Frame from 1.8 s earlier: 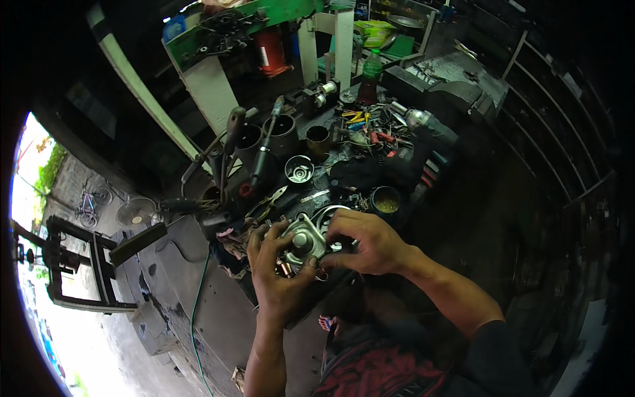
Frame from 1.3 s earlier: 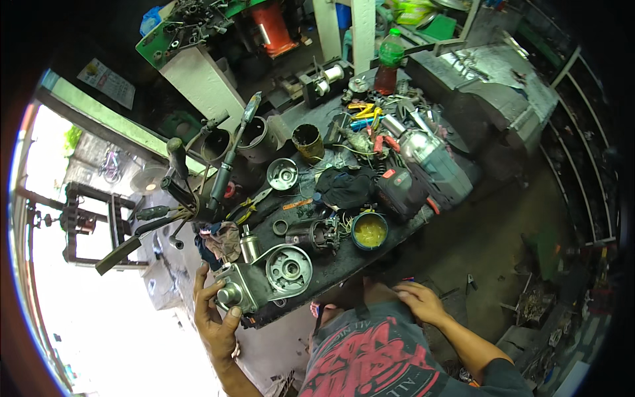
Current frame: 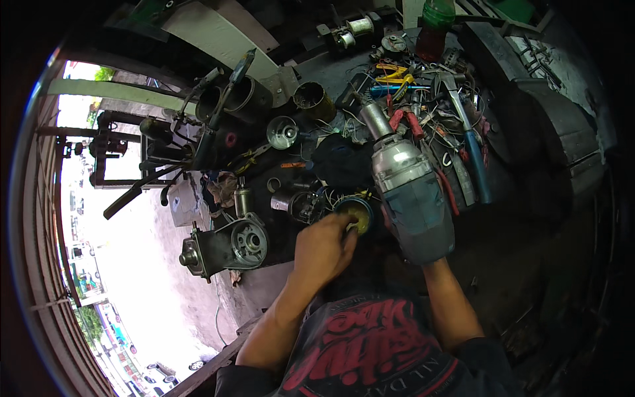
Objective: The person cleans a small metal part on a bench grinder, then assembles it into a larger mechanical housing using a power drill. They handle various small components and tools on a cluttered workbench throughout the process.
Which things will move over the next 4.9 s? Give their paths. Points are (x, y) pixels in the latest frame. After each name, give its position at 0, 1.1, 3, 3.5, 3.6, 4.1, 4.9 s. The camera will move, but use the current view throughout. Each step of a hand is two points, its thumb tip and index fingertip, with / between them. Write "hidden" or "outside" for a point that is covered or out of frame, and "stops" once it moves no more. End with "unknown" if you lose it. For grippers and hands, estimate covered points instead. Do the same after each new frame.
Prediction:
cordless impact driver: (412, 198) (489, 282) (449, 290) (251, 274) (228, 266) (232, 241) (228, 232)
chrome socket: (375, 120) (480, 226) hidden hidden hidden hidden hidden
left hand: (355, 231)/(352, 219) (449, 178)/(454, 201) (274, 311)/(275, 275) (229, 270)/(215, 235) (229, 271)/(216, 235) (227, 268)/(209, 238) (226, 272)/(210, 235)
right hand: (387, 208)/(397, 181) (447, 282)/(455, 265) (428, 314)/(436, 255) (294, 304)/(288, 257) (270, 297)/(261, 244) (273, 282)/(251, 248) (253, 271)/(237, 238)

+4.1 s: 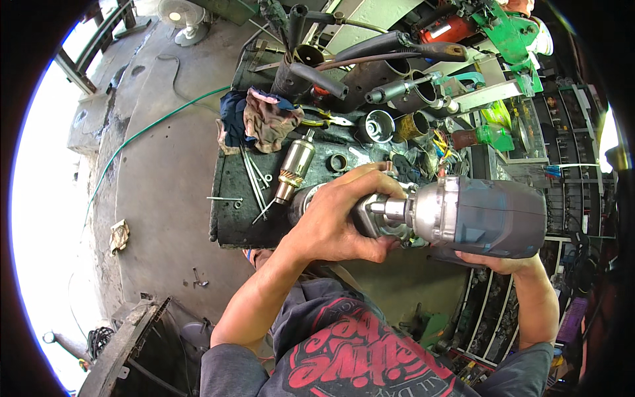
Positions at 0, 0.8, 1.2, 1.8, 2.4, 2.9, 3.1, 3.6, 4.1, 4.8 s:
silver starter motor housing: (362, 213) (365, 212) (367, 210) (365, 210) (372, 210) (385, 210) stops
cordless impact driver: (476, 216) (505, 214) (495, 203) (524, 187) (541, 213) (502, 257) (503, 257) (513, 257) (512, 252) (529, 249)
left hand: (383, 240)/(396, 194) (395, 245)/(402, 192) (391, 243)/(400, 190) (400, 241)/(405, 189) (393, 244)/(403, 192) (386, 245)/(398, 197) (388, 238)/(399, 194) (392, 241)/(403, 198) stops
right hand: (456, 257)/(457, 226) (494, 241)/(487, 217) (486, 247)/(480, 221) (509, 235)/(503, 199) (511, 247)/(510, 213) (488, 279)/(486, 253) (489, 271)/(488, 241) (498, 280)/(498, 251) (489, 291)/(491, 262) (518, 279)/(519, 249)

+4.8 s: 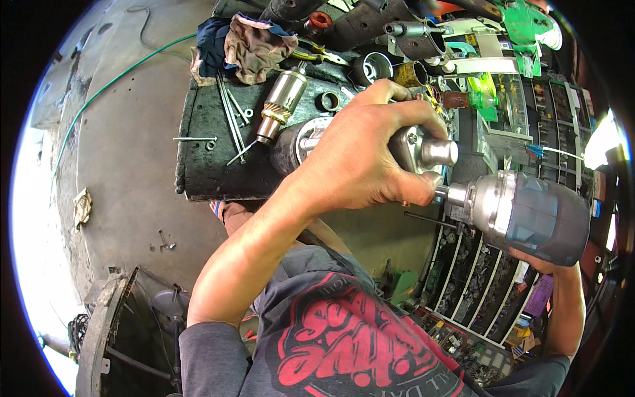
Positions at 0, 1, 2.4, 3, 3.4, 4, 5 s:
cordless impact driver: (529, 216) (484, 277) (419, 251) (417, 245) (412, 252) (423, 246) (420, 253)
black cloth: hidden (480, 140) (375, 119) (412, 101) (420, 113) stops
left hand: (419, 187)/(431, 135) (484, 280)/(500, 249) (390, 125)/(393, 109) (435, 100)/(437, 86) (394, 142)/(391, 138) (430, 106)/(426, 107) (402, 111)/(406, 124)
right hand: (516, 244)/(521, 214) (481, 279)/(474, 256) (405, 256)/(414, 245) (404, 254)/(410, 240) (399, 257)/(405, 246) (410, 250)/(417, 238) (405, 258)/(413, 247)

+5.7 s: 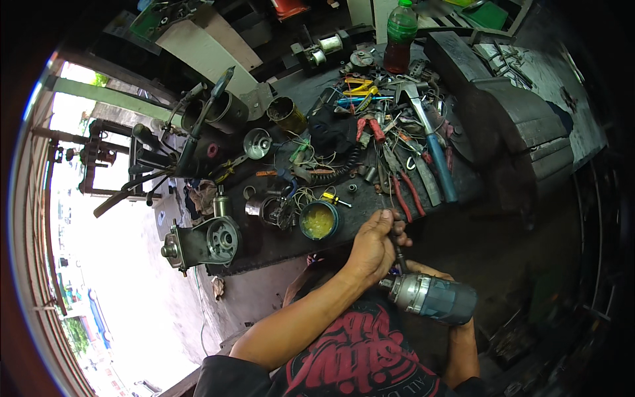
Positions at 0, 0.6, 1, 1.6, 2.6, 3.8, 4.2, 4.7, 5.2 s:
cordless impact driver: (435, 299) (425, 305) (427, 302) (421, 270) (170, 259) (102, 189) (105, 189) (116, 152) (108, 158)
long black extension bit: (399, 256) (394, 263) (386, 259) (309, 258) (173, 246) (174, 216) (178, 215) (196, 205) (186, 206)
left hand: (387, 208)/(398, 215) (352, 176)/(352, 179) (360, 248)/(388, 226) (293, 276)/(304, 257) (162, 260)/(158, 246) (197, 250)/(174, 206) (196, 250)/(172, 206) (197, 252)/(184, 218) (190, 251)/(175, 218)
right hand: (415, 300)/(406, 280) (425, 314)/(407, 298) (422, 309)/(400, 290) (391, 294)/(391, 265) (226, 329)/(219, 297) (118, 239)/(120, 236) (117, 231)/(118, 230) (128, 218)/(143, 173) (133, 221)/(136, 181)

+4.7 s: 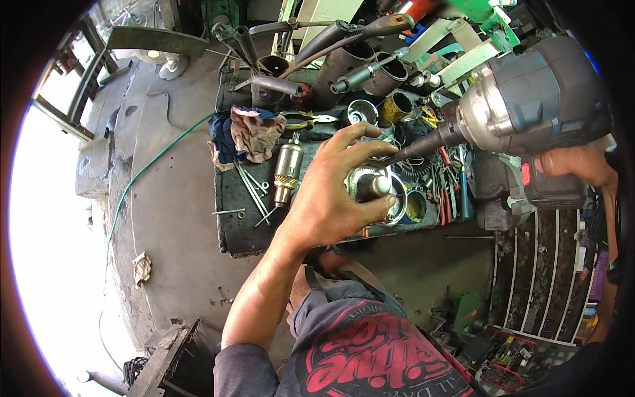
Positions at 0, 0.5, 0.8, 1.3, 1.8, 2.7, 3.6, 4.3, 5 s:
silver starter motor housing: (375, 189) (378, 190) (383, 203) (378, 200) (375, 195) (375, 202) (364, 189) (365, 186) (452, 192)
cordless impact driver: (534, 104) (536, 102) (553, 156) (551, 182) (562, 200) (567, 159) (545, 123) (542, 112) (487, 228)
long black extension bit: (419, 148) (423, 144) (441, 185) (422, 209) (429, 213) (443, 174) (402, 162) (402, 160) (462, 199)
left hand: (385, 202)/(388, 151) (385, 198)/(398, 145) (370, 239)/(407, 184) (367, 244)/(405, 202) (374, 234)/(383, 167) (386, 215)/(402, 178) (389, 192)/(359, 135) (381, 190)/(354, 141) (474, 199)/(478, 177)
right hand: (548, 164)/(520, 127) (544, 165)/(522, 128) (545, 179)/(525, 140) (545, 199)/(528, 158) (543, 219)/(529, 177) (530, 198)/(515, 149) (533, 219)/(524, 167) (525, 215)/(519, 158) (471, 238)/(475, 215)

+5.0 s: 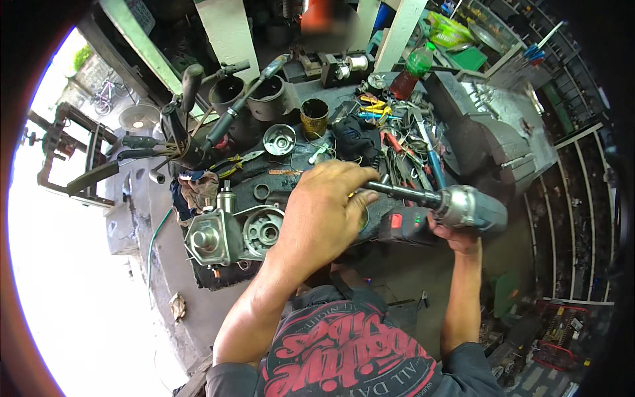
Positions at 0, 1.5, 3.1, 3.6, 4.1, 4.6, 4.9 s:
silver starter motor housing: (233, 235) (233, 235) (233, 235) (233, 235) (233, 235) (233, 235) (212, 237)
cordless impact driver: (466, 211) (433, 191) (447, 171) (429, 177) (425, 180) (419, 182) (419, 182)
long black extension bit: (399, 193) (350, 185) (376, 167) (352, 174) (354, 171) stops
left hand: (373, 200)/(374, 169) (352, 202)/(352, 196) (297, 114)/(291, 100) (272, 165)/(263, 165) (297, 158)/(288, 158) (290, 316)/(285, 285) (243, 265)/(213, 210)
right hand: (434, 233)/(438, 202) (435, 186)/(432, 180) (387, 105)/(355, 56) (437, 203)/(416, 154) (439, 195)/(419, 150) (453, 186)/(452, 136) (340, 275)/(343, 248)

